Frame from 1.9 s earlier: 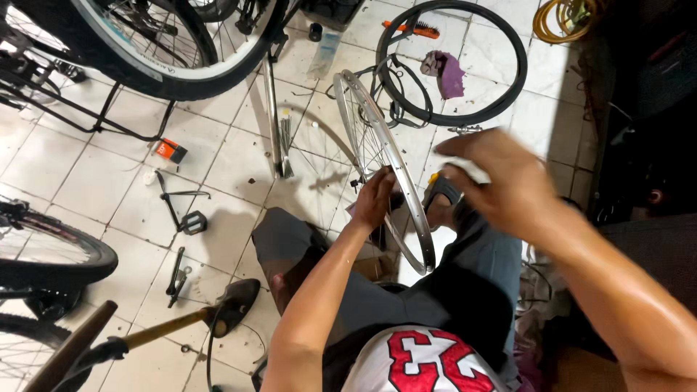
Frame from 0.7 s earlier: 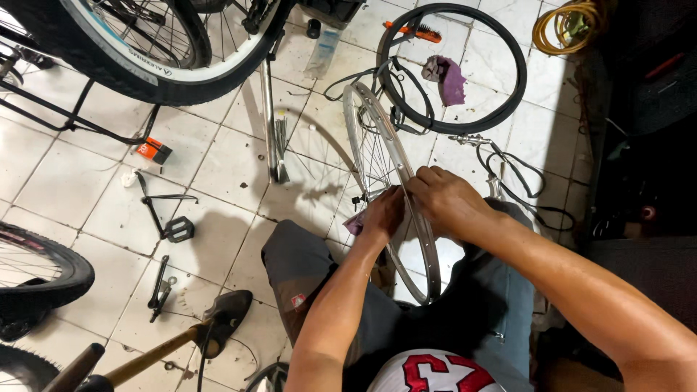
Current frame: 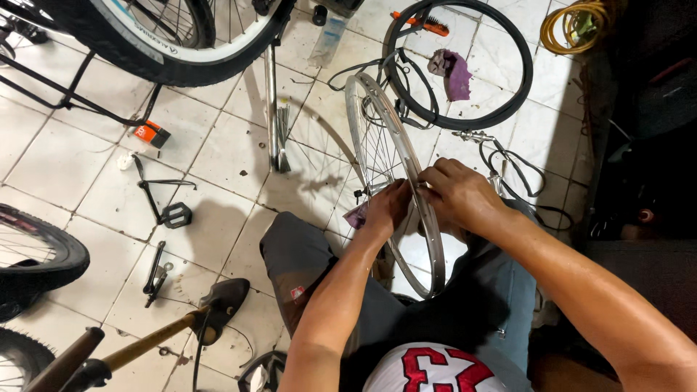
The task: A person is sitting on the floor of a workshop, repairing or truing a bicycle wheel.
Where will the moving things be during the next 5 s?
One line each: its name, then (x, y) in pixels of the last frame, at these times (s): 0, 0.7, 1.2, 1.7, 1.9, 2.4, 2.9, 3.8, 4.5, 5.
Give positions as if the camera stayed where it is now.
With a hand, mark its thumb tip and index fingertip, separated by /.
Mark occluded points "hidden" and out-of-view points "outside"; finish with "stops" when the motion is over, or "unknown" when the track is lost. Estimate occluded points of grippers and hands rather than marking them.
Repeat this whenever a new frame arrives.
left hand: (411, 194)/(413, 186) (414, 193)/(416, 189) (412, 195)/(413, 192) (413, 195)/(414, 192) (414, 196)/(415, 194) (393, 177)/(391, 165) (413, 155)/(418, 145) (420, 165)/(423, 157) (415, 165)/(420, 159) (413, 167)/(419, 160)
right hand: (420, 192)/(424, 181) (420, 191)/(424, 183) (419, 192)/(423, 186) (434, 171)/(430, 163) (428, 160)/(424, 153) (411, 165)/(416, 158) (425, 165)/(425, 154) (426, 158)/(425, 152) (437, 164)/(435, 152) (432, 166)/(433, 153)

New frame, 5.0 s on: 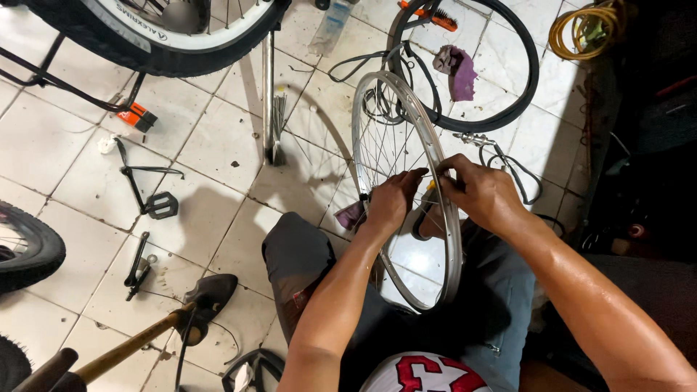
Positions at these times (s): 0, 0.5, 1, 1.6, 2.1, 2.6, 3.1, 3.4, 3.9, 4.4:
left hand: (418, 180)/(425, 172) (416, 181)/(424, 171) (414, 186)/(422, 170) (415, 181)/(421, 171) (416, 181)/(422, 172) (416, 181)/(422, 173) (418, 181)/(423, 173) (419, 181)/(424, 173) (417, 183)/(426, 174) (398, 182)/(401, 169)

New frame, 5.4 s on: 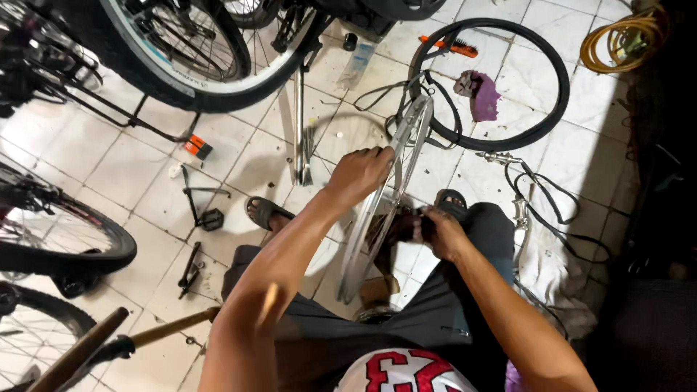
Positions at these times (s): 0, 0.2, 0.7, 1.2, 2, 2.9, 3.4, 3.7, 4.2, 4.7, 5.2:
silver spoked bicycle wheel without tire: (386, 199) (386, 202) (390, 206) (402, 221) (410, 216) (406, 229) (398, 221) (379, 224) (386, 223) stops
left hand: (383, 167)/(389, 159) (383, 178)/(392, 167) (388, 182)/(390, 175) (417, 185)/(419, 177) (409, 201)/(408, 193) (406, 222)/(422, 213) (411, 207)/(420, 190) (407, 202)/(415, 199) (415, 209)/(418, 199) stops
right hand: (420, 208)/(418, 209) (409, 193)/(404, 188) (415, 215)/(413, 218) (424, 196)/(434, 185) (426, 184)/(443, 174) (418, 199)/(434, 187) (423, 172)/(428, 166) (411, 189)/(424, 178) (414, 191)/(420, 184) stops

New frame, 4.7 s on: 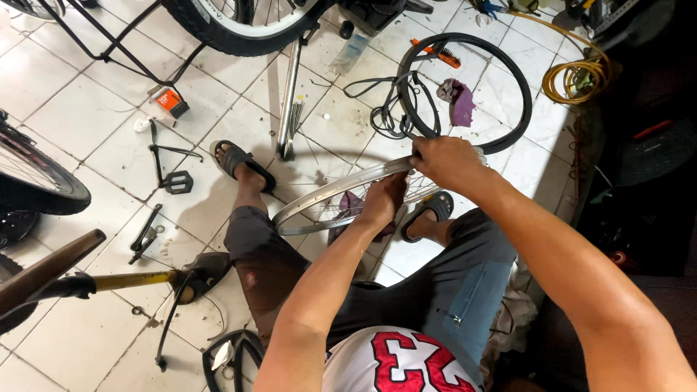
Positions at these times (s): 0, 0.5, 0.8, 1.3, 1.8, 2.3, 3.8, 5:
silver spoked bicycle wheel without tire: (379, 193) (379, 191) (385, 190) (391, 191) (389, 191) (389, 191) (393, 192) (395, 195)
left hand: (408, 182)/(408, 177) (409, 182)/(408, 177) (407, 183)/(404, 176) (404, 182)/(399, 179) (405, 186)/(401, 180) (407, 186)/(405, 178) (410, 192)/(405, 187) (431, 168)/(435, 168)
right hand: (414, 161)/(420, 154) (414, 160)/(417, 153) (413, 161)/(418, 156) (413, 162)/(418, 156) (415, 161)/(419, 155) (415, 161)/(420, 156) (453, 181)/(450, 184) (448, 183)/(447, 191)

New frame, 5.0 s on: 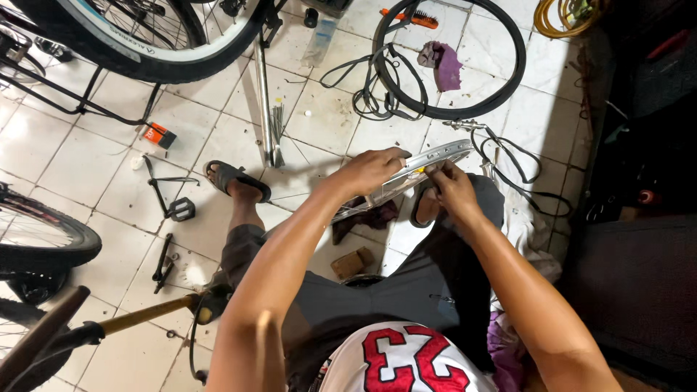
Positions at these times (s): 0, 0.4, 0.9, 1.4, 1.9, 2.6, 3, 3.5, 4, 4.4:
left hand: (396, 163)/(405, 159) (399, 155)/(400, 163) (388, 153)/(391, 154) (391, 149)/(395, 153) stops
right hand: (427, 168)/(429, 176) (433, 152)/(445, 150) (418, 136)/(428, 134) (422, 139)/(434, 135) (427, 136)/(435, 134) (421, 138)/(429, 133) (425, 139)/(431, 135) (425, 135)/(429, 132) (425, 136)/(436, 137) (426, 134)/(435, 136)

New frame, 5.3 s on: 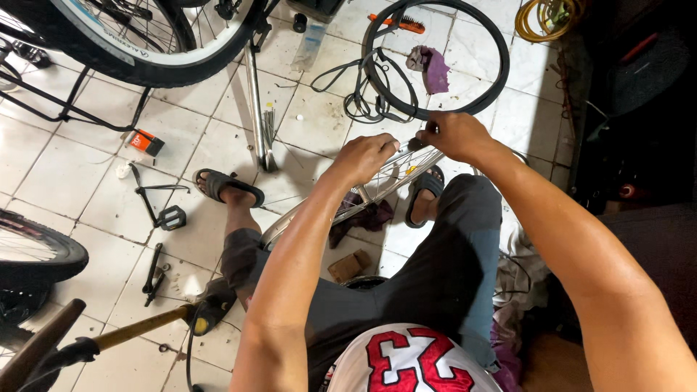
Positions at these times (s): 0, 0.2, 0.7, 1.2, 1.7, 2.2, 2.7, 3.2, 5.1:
silver spoked bicycle wheel without tire: (362, 189) (362, 189) (362, 191) (372, 187) (372, 184) (379, 186) (382, 185) (383, 184) (423, 157)
left hand: (392, 143)/(395, 147) (393, 143)/(395, 147) (394, 142)/(396, 146) (397, 143)/(399, 144) (394, 149)/(411, 148) (403, 148)/(414, 144) (396, 146)/(419, 140) (403, 151)/(418, 143) (414, 126)/(414, 130)
right hand: (423, 135)/(431, 136) (423, 137)/(431, 136) (423, 138)/(430, 137) (430, 127)/(428, 130) (419, 155)/(413, 144) (422, 160)/(414, 151) stops

